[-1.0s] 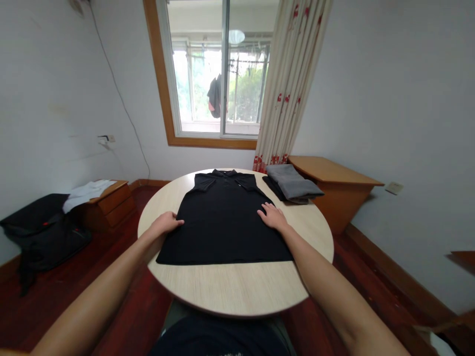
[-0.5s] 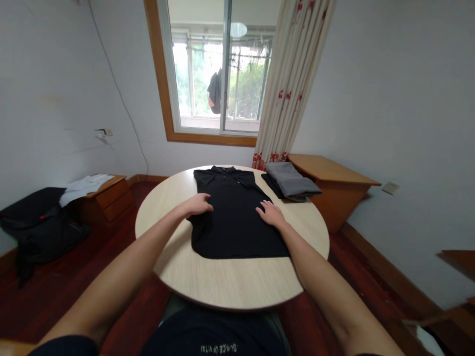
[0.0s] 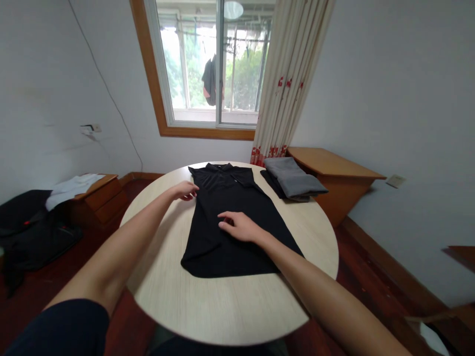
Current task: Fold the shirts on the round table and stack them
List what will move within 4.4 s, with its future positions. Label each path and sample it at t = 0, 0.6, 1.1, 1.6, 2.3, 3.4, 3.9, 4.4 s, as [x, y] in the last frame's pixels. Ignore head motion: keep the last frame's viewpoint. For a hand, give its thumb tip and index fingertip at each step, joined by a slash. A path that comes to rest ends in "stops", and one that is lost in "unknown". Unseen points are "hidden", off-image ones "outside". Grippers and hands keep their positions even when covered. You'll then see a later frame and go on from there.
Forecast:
black polo shirt: [232, 215] [235, 213] [237, 209] stops
left hand: [202, 190]/[200, 193] [197, 170]/[191, 172] [217, 170]/[212, 169] unknown
right hand: [221, 223]/[218, 216] [206, 240]/[202, 242] [214, 255]/[221, 256] [219, 262]/[222, 261] [220, 244]/[216, 240] [223, 234]/[217, 233] [222, 237]/[217, 237] [262, 215]/[268, 208]

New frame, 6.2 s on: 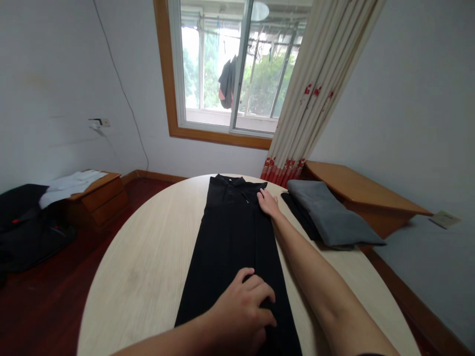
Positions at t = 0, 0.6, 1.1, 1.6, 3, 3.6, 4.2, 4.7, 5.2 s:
black polo shirt: [236, 247] [232, 243] [237, 253] [237, 244] [234, 266] [233, 255] [240, 251] [245, 257] [248, 271]
left hand: [264, 333]/[272, 328] [250, 336]/[250, 336] outside [261, 329]/[260, 325] [244, 222]/[242, 219] [234, 211]/[229, 202] [234, 217]/[233, 206] [200, 305]/[221, 303] [202, 313]/[217, 324]
right hand: [258, 192]/[258, 189] [235, 195]/[237, 189] [249, 199]/[246, 198] [247, 190]/[245, 187] [261, 226]/[257, 219] [244, 209]/[248, 201] [250, 217]/[250, 205] [288, 293]/[272, 280] [299, 326]/[288, 330]

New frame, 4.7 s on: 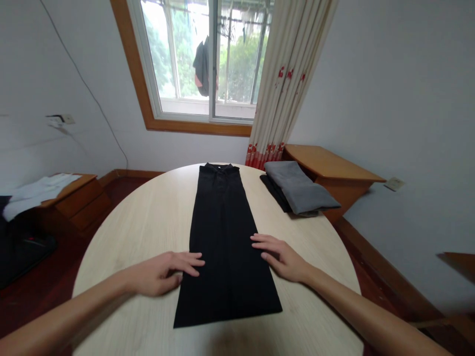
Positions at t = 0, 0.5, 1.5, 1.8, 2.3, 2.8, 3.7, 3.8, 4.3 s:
black polo shirt: [223, 232] [225, 242] [222, 214] [225, 245] [225, 242] [225, 241] [225, 236] [225, 236] [223, 203]
left hand: [184, 277]/[203, 272] [185, 281]/[199, 288] [197, 235]/[195, 223] [197, 239]/[197, 232] [202, 192]/[199, 188] [217, 212]/[217, 201] [199, 289]/[208, 265] [195, 284]/[204, 273] [200, 182]/[200, 184]
right hand: [260, 256]/[248, 248] [266, 277]/[258, 282] [249, 234]/[250, 228] [257, 241]/[256, 239] [245, 194]/[241, 188] [223, 212]/[224, 200] [255, 289]/[247, 252] [261, 281]/[252, 261] [248, 183]/[244, 182]

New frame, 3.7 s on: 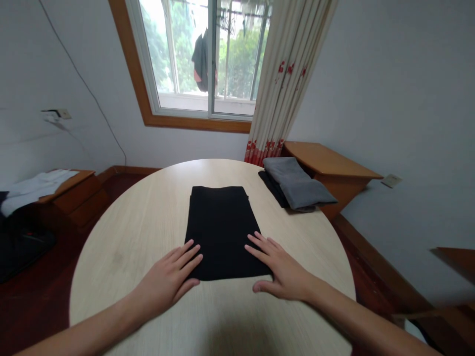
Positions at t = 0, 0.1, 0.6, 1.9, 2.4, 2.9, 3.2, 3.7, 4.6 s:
black polo shirt: [223, 229] [223, 229] [221, 197] [220, 205] [217, 204] [218, 203] [218, 202] [219, 205] [228, 201]
left hand: [197, 280]/[205, 257] [193, 275]/[202, 265] [198, 176]/[199, 178] [203, 186]/[195, 196] [206, 187]/[203, 185] [207, 200]/[201, 189] [214, 202]/[210, 192] [196, 203]/[194, 195] [202, 219]/[197, 218]
right hand: [251, 280]/[244, 245] [258, 272]/[249, 254] [246, 178]/[242, 177] [240, 190]/[241, 184] [229, 187]/[229, 183] [227, 197]/[232, 188] [223, 198]/[226, 189] [234, 209]/[240, 201] [238, 184]/[243, 181]

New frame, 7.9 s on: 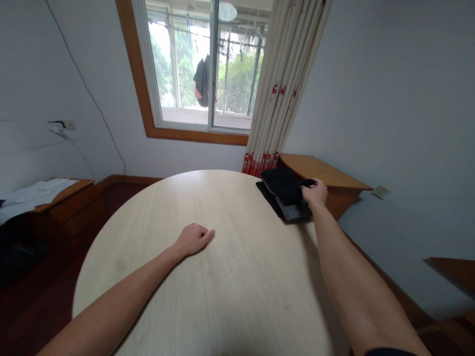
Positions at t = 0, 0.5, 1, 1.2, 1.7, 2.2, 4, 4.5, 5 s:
black polo shirt: [286, 185] [224, 199] [223, 209] [212, 214] [204, 218] [212, 216] [213, 235] [211, 242] [208, 249]
left hand: [215, 230]/[201, 245] [210, 223]/[194, 189] [201, 223]/[203, 223] [186, 209]/[189, 207] [186, 207]/[186, 203] [204, 218]/[195, 197] [174, 155]/[174, 158] [194, 293]/[199, 260] [193, 323]/[198, 309]
right hand: [299, 188]/[306, 180] [254, 139]/[259, 137] [254, 152]/[257, 151] [242, 177]/[240, 173] [225, 209]/[232, 201] unknown

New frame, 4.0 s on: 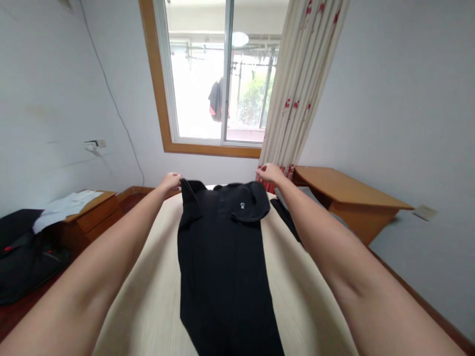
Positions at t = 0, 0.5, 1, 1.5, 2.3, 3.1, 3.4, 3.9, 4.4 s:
black polo shirt: [224, 257] [222, 268] [219, 279] [225, 318] [225, 272] [226, 270] [225, 271] [223, 267] [225, 261]
left hand: [187, 172]/[187, 175] [203, 332]/[209, 289] outside/[206, 355] outside [195, 218]/[193, 211] [202, 224]/[201, 220] [197, 221]/[200, 221] [193, 203]/[187, 203] [191, 197]/[190, 198]
right hand: [254, 171]/[259, 174] [237, 267]/[233, 248] [260, 342]/[235, 334] unknown

